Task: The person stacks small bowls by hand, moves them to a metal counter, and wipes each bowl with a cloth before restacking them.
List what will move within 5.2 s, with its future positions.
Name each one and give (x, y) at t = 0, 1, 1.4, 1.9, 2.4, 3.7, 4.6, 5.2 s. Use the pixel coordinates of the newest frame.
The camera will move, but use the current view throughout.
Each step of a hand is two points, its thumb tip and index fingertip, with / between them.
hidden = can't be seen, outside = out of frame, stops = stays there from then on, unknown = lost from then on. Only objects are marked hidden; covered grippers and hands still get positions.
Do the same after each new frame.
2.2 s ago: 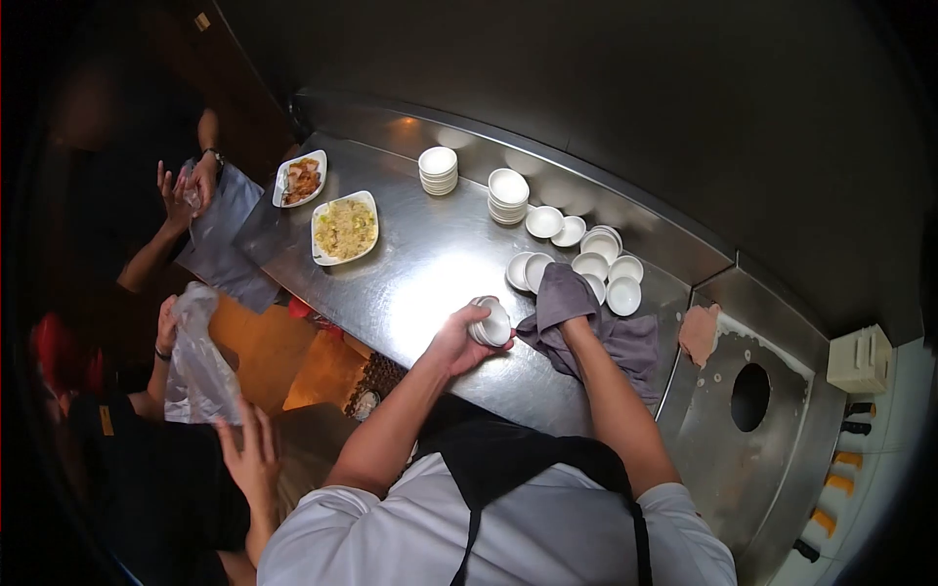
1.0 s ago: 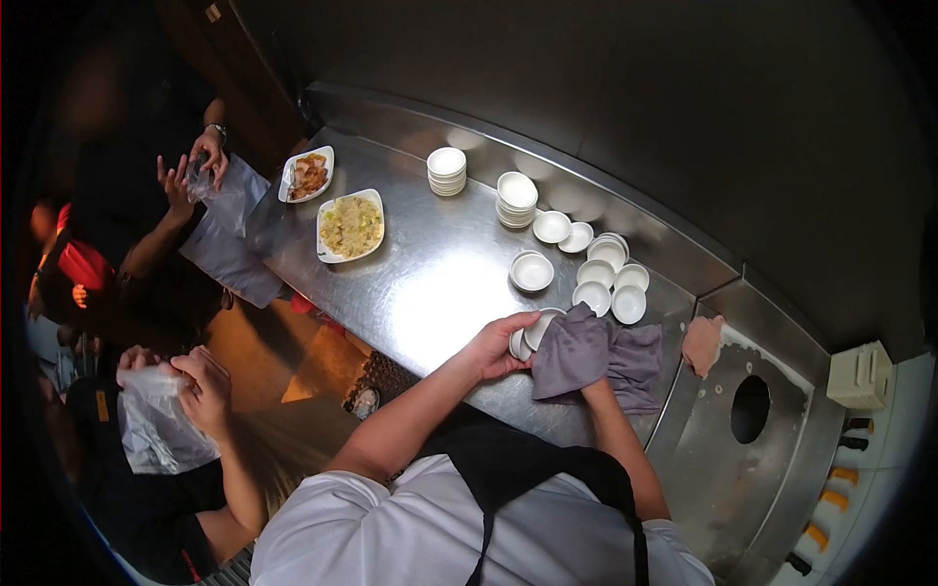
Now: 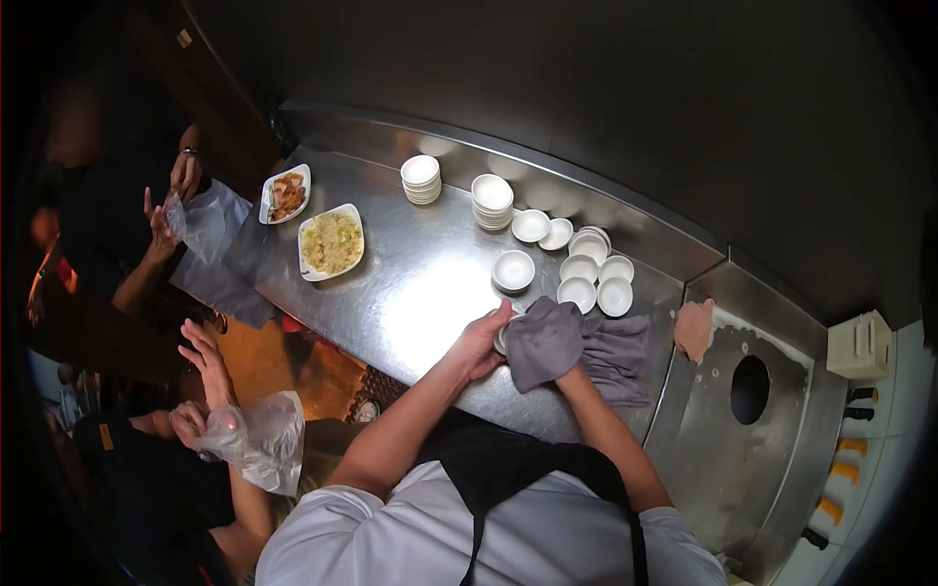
purple-grey cloth: (569, 347) (581, 351) (610, 367) (622, 365) (629, 364) (633, 376) (632, 378) (635, 358)
stack of small white bowls: (513, 271) (513, 271) (515, 267) (455, 237) (448, 214) stops
stack of small white bowls: (576, 294) (576, 294) (576, 294) (576, 294) (576, 294) (580, 299) (574, 285) (633, 302)
small white bowl: (531, 226) (531, 226) (531, 226) (531, 226) (532, 224) (576, 294) (571, 282) (631, 299)
small white bowl: (503, 338) (533, 312) hidden hidden hidden hidden hidden hidden
left hand: (501, 299)/(528, 315) (519, 303)/(527, 287) (511, 258)/(490, 242) (453, 237)/(433, 228) (533, 231)/(535, 244) (574, 296)/(553, 286) (569, 277)/(557, 266) (632, 293)/(625, 277)
right hand: (521, 334)/(531, 330) (533, 330)/(548, 322) (600, 353)/(629, 333) (617, 354)/(647, 337) (633, 348)/(650, 336) (633, 380)/(667, 361) (642, 377)/(659, 364) (659, 327)/(661, 323)

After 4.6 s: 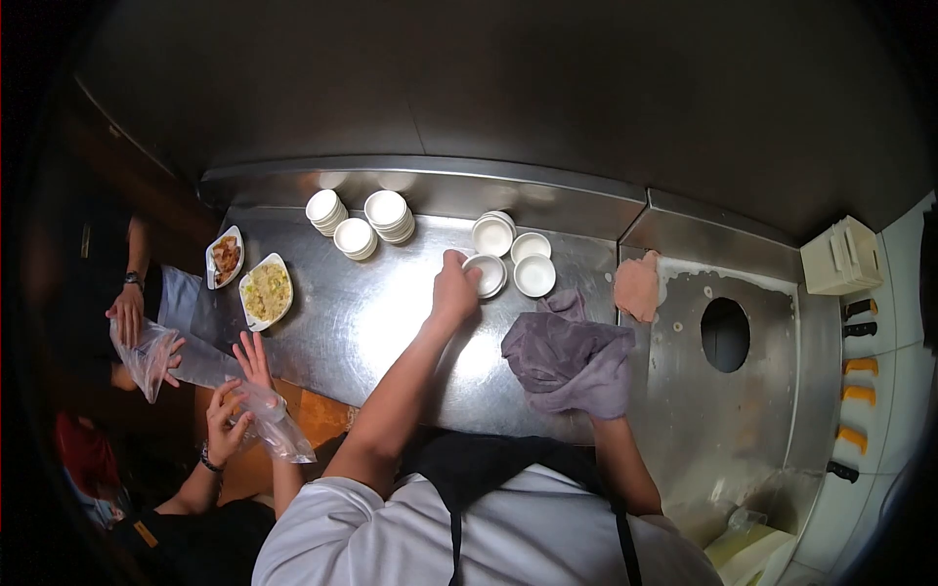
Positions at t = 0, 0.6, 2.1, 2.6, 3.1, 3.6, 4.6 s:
purple-grey cloth: (567, 357) (575, 333) (549, 362) (553, 355) (510, 340) stops
stack of small white bowls: (485, 275) (551, 278) (511, 347) (495, 351) (422, 334) (476, 363) (424, 333)
small white bowl: (484, 272) (549, 275) hidden hidden hidden hidden hidden
left hand: (477, 270)/(463, 262) (545, 269)/(537, 254) (514, 315)/(525, 310) (488, 310)/(510, 321) (400, 307)/(435, 312) (467, 308)/(509, 322) (402, 304)/(438, 309)
right hand: (575, 354)/(595, 336) (592, 296)/(596, 291) (541, 314)/(547, 310) (548, 303)/(553, 296) (473, 312)/(477, 304) (486, 336)/(486, 316) (486, 307)/(492, 298)

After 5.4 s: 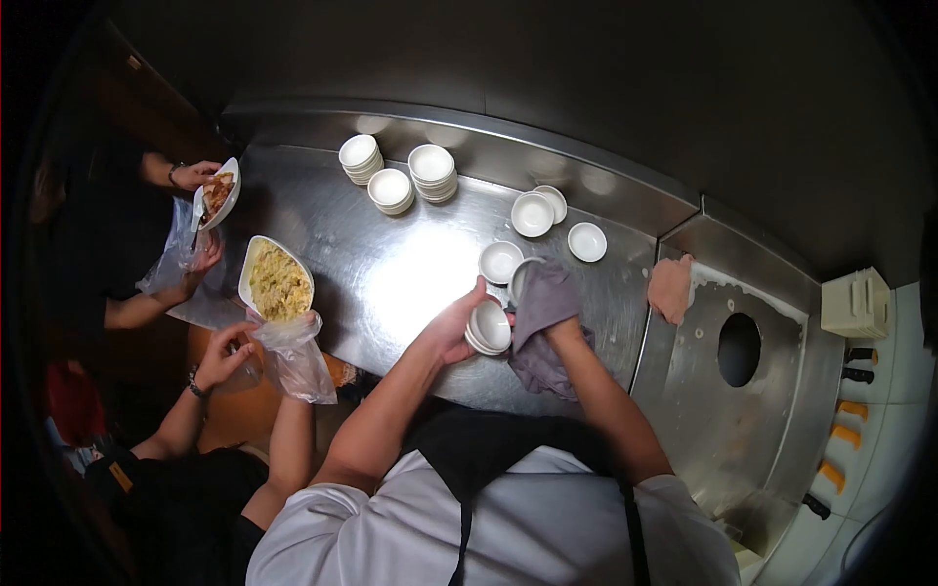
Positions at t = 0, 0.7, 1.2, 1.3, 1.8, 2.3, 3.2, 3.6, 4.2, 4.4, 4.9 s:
purple-grey cloth: (544, 322) (534, 317) (537, 332) (547, 330) (539, 324) (553, 333) (536, 342) (557, 332) (536, 321) (545, 325) (579, 326)
stack of small white bowls: (488, 328) (472, 306) (498, 343) (501, 339) (466, 318) (500, 266) (500, 266) (500, 266) (496, 257) (496, 254) (474, 191)
left hand: (477, 280)/(507, 300) (443, 268)/(488, 288) (488, 280)/(530, 300) (491, 284)/(530, 305) (448, 283)/(484, 301) (498, 296)/(524, 311) (496, 318)/(515, 284) (511, 318)/(504, 275) (477, 275)/(465, 279) (489, 255)/(497, 265) (529, 221)/(513, 204)
right hand: (517, 285)/(528, 276) (514, 261)/(519, 253) (503, 309)/(513, 296) (520, 301)/(530, 290) (512, 281)/(520, 276) (517, 307)/(531, 294) (493, 326)/(499, 314) (543, 300)/(547, 284) (517, 278)/(523, 266) (553, 284)/(555, 268) (630, 297)/(619, 282)

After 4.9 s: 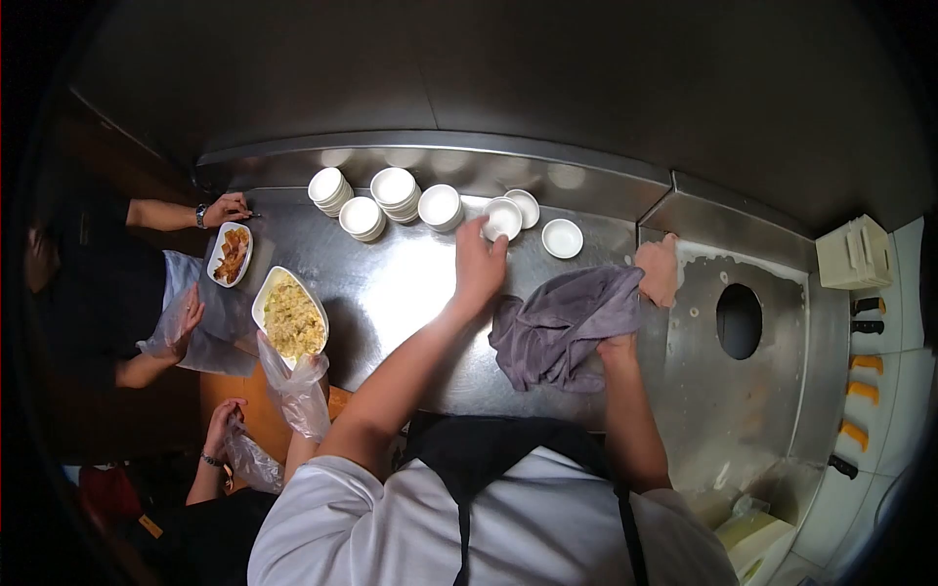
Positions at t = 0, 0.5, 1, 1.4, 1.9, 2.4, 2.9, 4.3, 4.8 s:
stack of small white bowls: (501, 220) (514, 229) (530, 217) (570, 242) (566, 265) (556, 295) (549, 312) (493, 308) (533, 311)
left hand: (497, 231)/(480, 217) (513, 222)/(497, 210) (525, 207)/(506, 202) (566, 227)/(543, 225) (582, 264)/(564, 250) (554, 268)/(561, 267) (552, 275)/(565, 282) (476, 271)/(513, 289) (531, 261)/(567, 288)
right hand: (608, 289)/(597, 276) (616, 300)/(612, 287) (625, 301)/(614, 291) (619, 275)/(607, 271) (577, 270)/(568, 267) (574, 276)/(577, 274) (585, 276)/(589, 263) (534, 275)/(532, 263) (544, 301)/(544, 290)

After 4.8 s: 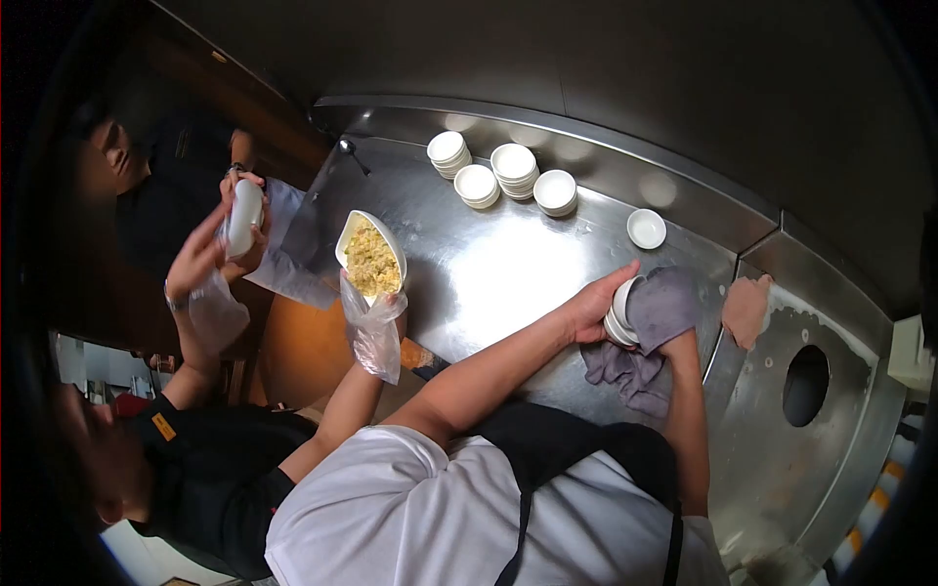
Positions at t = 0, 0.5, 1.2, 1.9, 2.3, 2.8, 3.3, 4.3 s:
purple-grey cloth: (648, 334) (648, 330) (634, 324) (635, 320) (621, 315) (624, 319) (627, 320) (635, 313)
stack of small white bowls: (623, 315) (609, 308) (587, 288) (587, 296) (652, 227) stops
left hand: (635, 261)/(662, 299) (618, 255)/(647, 281) (591, 236)/(623, 262) (586, 247)/(597, 266) (601, 235)/(609, 238) (608, 246)/(613, 264) (587, 236)/(602, 243) (578, 255)/(593, 249)
right hand: (636, 307)/(639, 296) (640, 297)/(644, 294) (656, 256)/(645, 253) (668, 237)/(656, 238) (609, 285)/(614, 280) (617, 285)/(632, 280) (627, 268)/(622, 261) (668, 245)/(649, 250)

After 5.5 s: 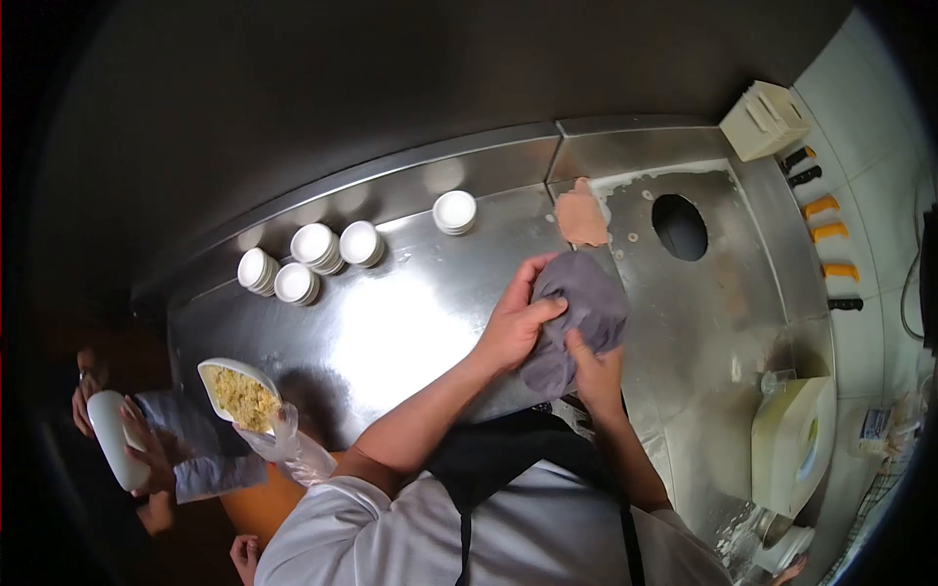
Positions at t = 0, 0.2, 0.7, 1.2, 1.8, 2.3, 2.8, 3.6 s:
purple-grey cloth: (576, 315) (555, 272) (536, 264) stops
stack of small white bowls: (362, 245) (362, 245) (362, 245) (362, 245) (375, 249) (323, 234) (351, 232) (356, 250)
stack of small white bowls: (454, 212) (454, 212) (454, 212) (421, 206) (369, 228) (313, 213) (342, 215) (352, 233)
tall stack of white bowls: (317, 248) (317, 248) (317, 248) (317, 248) (317, 248) (317, 248) (343, 239) (352, 264)
left hand: (554, 298)/(557, 257) (497, 283)/(482, 248) (436, 259)/(424, 256) (402, 223)/(392, 221) (359, 250)/(368, 248) (295, 231)/(299, 235) (313, 221)/(320, 220) (326, 260)/(353, 233)
right hand: (567, 334)/(588, 298) (562, 289)/(584, 267) (480, 198)/(483, 207) (429, 195)/(431, 194) (371, 216)/(376, 216) (317, 203)/(327, 201) (346, 200)/(343, 214) (350, 224)/(349, 218)

